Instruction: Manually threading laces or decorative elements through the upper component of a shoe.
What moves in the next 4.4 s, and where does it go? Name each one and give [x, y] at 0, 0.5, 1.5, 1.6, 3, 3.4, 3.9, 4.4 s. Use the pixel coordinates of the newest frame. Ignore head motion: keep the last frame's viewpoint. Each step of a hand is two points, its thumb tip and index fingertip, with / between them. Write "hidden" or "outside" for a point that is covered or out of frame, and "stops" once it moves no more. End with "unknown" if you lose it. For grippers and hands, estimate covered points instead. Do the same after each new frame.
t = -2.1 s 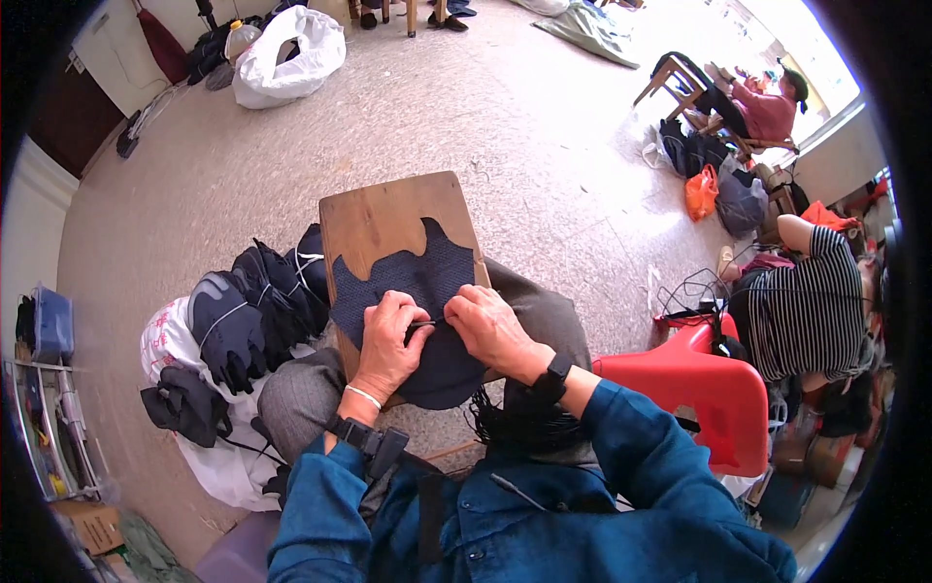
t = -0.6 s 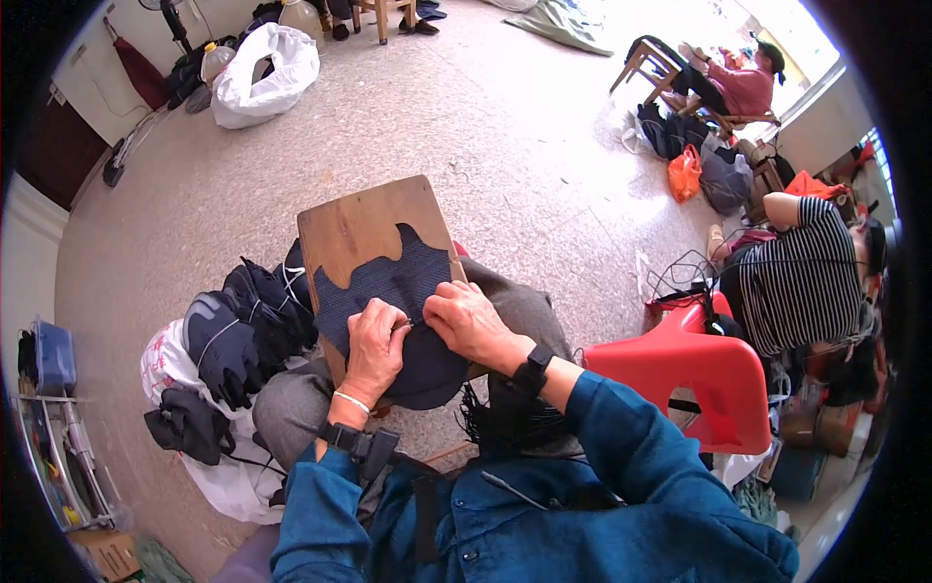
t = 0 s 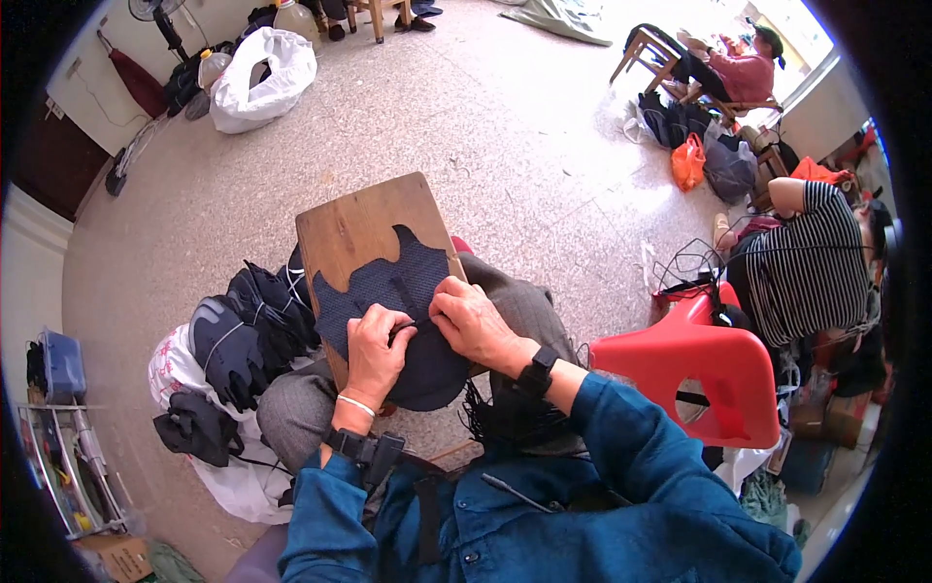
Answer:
black shoelace: [419, 324] [414, 322] [392, 326] [391, 323] [382, 345] stops
left hand: [412, 330]/[408, 324] [400, 329]/[395, 327] [367, 350]/[367, 348] [368, 351]/[367, 349] [372, 353]/[371, 351] [374, 351]/[370, 352] [369, 350]/[367, 350] [373, 353]/[374, 348]
right hand: [435, 317]/[439, 316] [437, 317]/[436, 307] [411, 319]/[414, 316] [411, 316]/[415, 313] [404, 350]/[391, 338] stops

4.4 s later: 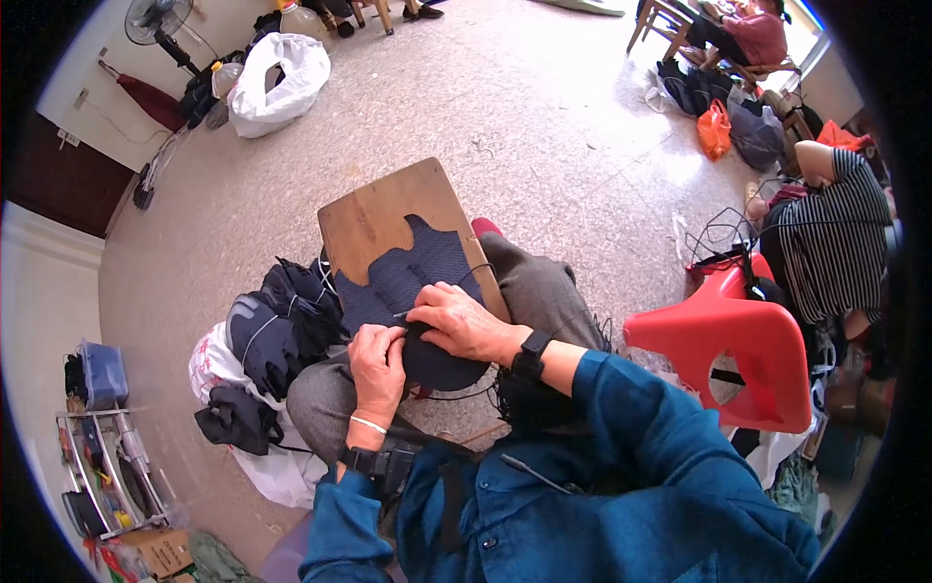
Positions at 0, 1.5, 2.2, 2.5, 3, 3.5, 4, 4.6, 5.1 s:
dark navy knit shoe upper: [417, 294] [414, 294] [412, 302] [412, 301] [413, 303] [429, 303] [433, 304] stops
black shoelace: [403, 324] [404, 327] [411, 322] [412, 316] [410, 322] [420, 323] [427, 318] stops
left hand: [399, 336]/[400, 331] [393, 345]/[388, 343] [398, 329]/[394, 332] [404, 323]/[399, 322] [404, 340]/[396, 337] [420, 335]/[407, 333] [419, 326]/[413, 325] [425, 325]/[422, 321] [417, 324]/[419, 318]
right hand: [429, 336]/[413, 316] [434, 334]/[419, 313] [436, 324]/[423, 311] [433, 323]/[421, 310] [433, 320]/[424, 310] [449, 316]/[439, 309] [443, 313]/[440, 309] stops

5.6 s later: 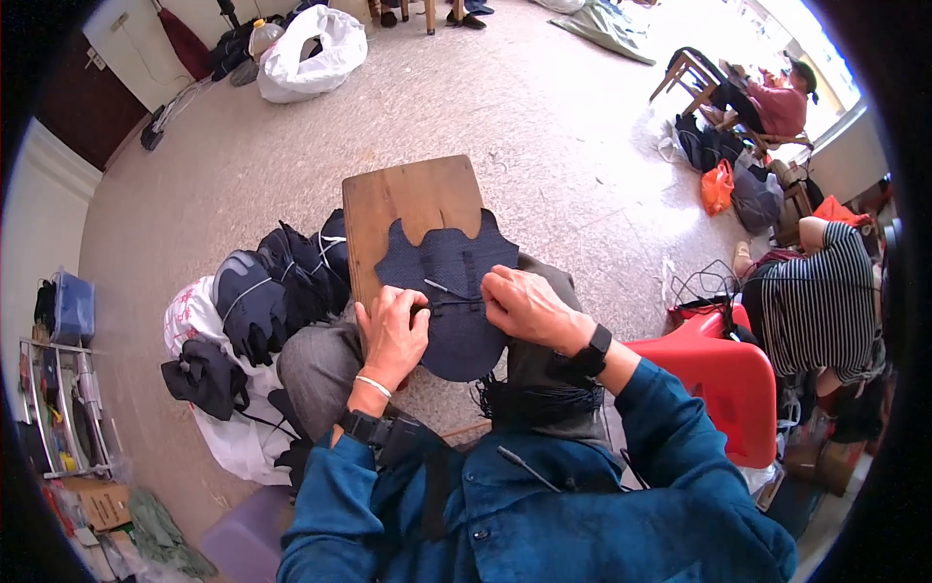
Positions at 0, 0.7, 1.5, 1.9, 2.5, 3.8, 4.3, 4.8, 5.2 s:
dark navy knit shoe upper: [451, 294] [435, 297] [445, 276] [446, 280] [445, 290] [445, 285] [443, 270] [444, 285] [447, 279]
black shoelace: [459, 300] [439, 300] [444, 298] [444, 297] [441, 294] [445, 297] [422, 286] [434, 287] [438, 286]
left hand: [421, 311]/[421, 305] [439, 375]/[438, 362] [458, 339]/[451, 337] [463, 343]/[469, 351] [408, 301]/[404, 284] [440, 299]/[436, 299] [437, 299]/[434, 297] [433, 290]/[439, 287] [440, 287]/[441, 287]
right hand: [493, 301]/[496, 296] [454, 312]/[458, 309] [451, 294]/[456, 297] [451, 298]/[456, 303] [460, 304]/[461, 310] [459, 296]/[463, 295] [436, 292]/[439, 286] [447, 291]/[453, 292] [446, 291]/[452, 289]

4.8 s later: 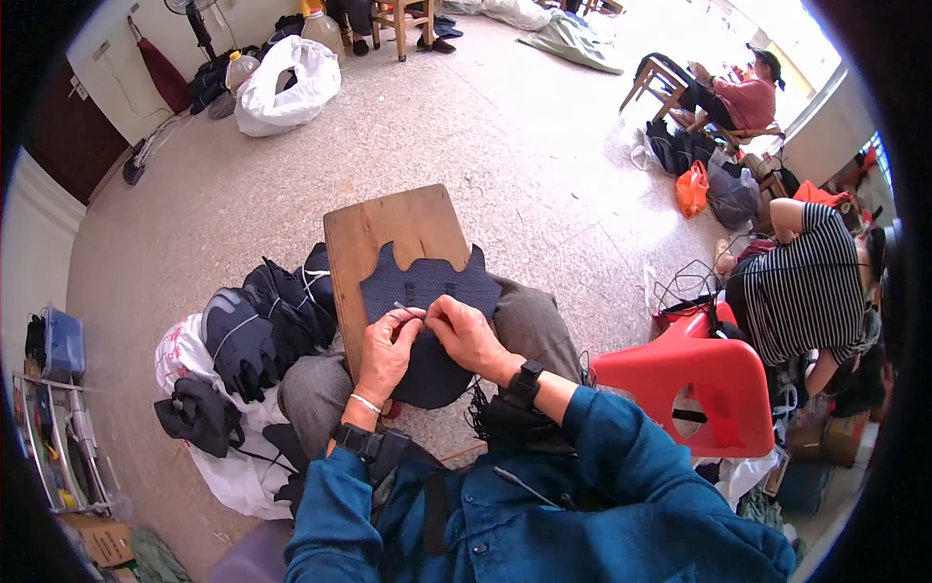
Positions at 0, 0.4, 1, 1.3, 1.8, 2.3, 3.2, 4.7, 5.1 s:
black shoelace: [418, 316] [422, 314] [430, 314] [427, 311] [391, 306] [407, 303] [430, 293] [409, 293] [431, 291]
left hand: [417, 319]/[423, 315] [424, 316]/[425, 315] [431, 319]/[431, 317] [426, 313]/[425, 313] [400, 311]/[404, 314] [417, 315]/[413, 306] [397, 391]/[396, 377] [453, 386]/[457, 353] [456, 392]/[461, 360]
right hand: [431, 319]/[437, 319] [430, 319]/[436, 317] [439, 323]/[444, 314] [435, 322]/[434, 300] [431, 336]/[423, 306] [415, 320]/[415, 315] [425, 297]/[424, 305] [411, 296]/[414, 310] [401, 248]/[403, 261]

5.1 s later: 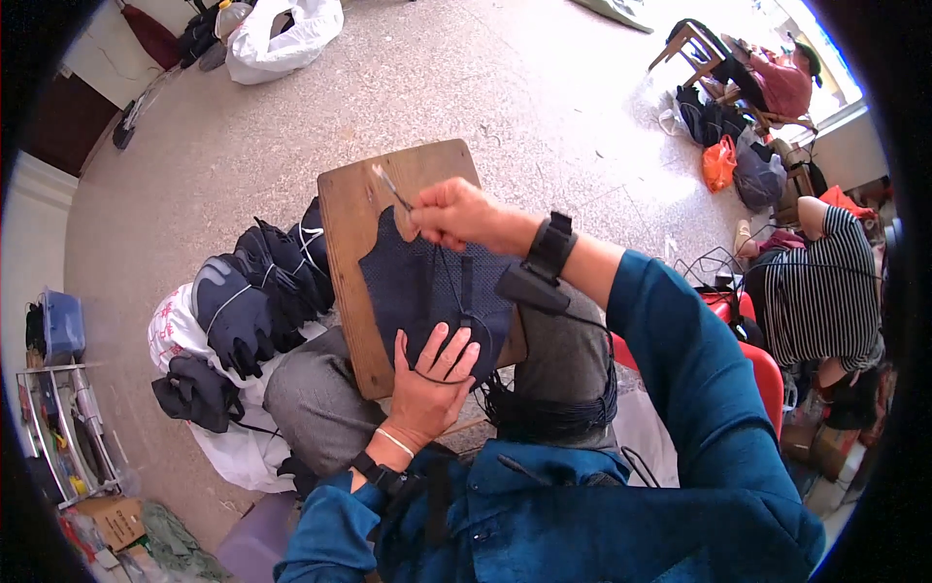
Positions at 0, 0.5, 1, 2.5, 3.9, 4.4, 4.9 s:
black shoelace: [446, 270] [468, 200] [429, 241] [447, 260] [450, 289] [435, 278] [434, 275]
left hand: [469, 382]/[477, 348] [468, 382]/[475, 350] [469, 373]/[473, 337] [458, 360]/[460, 335] [416, 315]/[418, 305] stops
right hand: [411, 217]/[413, 233] [473, 79]/[468, 88] [403, 173]/[404, 191] [450, 165]/[436, 185] [472, 236]/[455, 243] [468, 267]/[464, 254] [465, 316]/[466, 304]

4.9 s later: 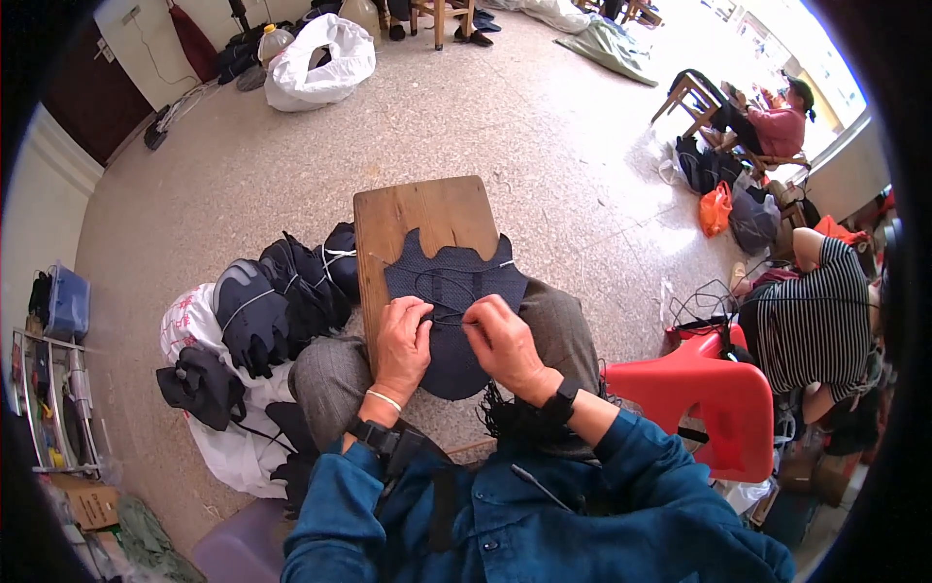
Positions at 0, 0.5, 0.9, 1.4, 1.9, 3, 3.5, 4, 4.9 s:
black shoelace: [449, 286] [447, 279] [445, 276] [453, 266] [456, 273] [454, 266] [455, 267] [457, 270] [461, 263]
left hand: [428, 323]/[429, 310] [429, 322]/[431, 311] [430, 321]/[431, 310] [429, 320]/[429, 311] [441, 330]/[436, 322] [462, 337]/[457, 328] [461, 337]/[457, 330] [449, 335]/[444, 331] [439, 326]/[433, 313]
right hand: [473, 323]/[475, 312] [444, 326]/[446, 321] [449, 331]/[451, 329] [451, 330]/[450, 325] [486, 321]/[481, 311] [469, 315]/[468, 303] [472, 313]/[471, 304] [474, 316]/[470, 311] [474, 298]/[473, 289]

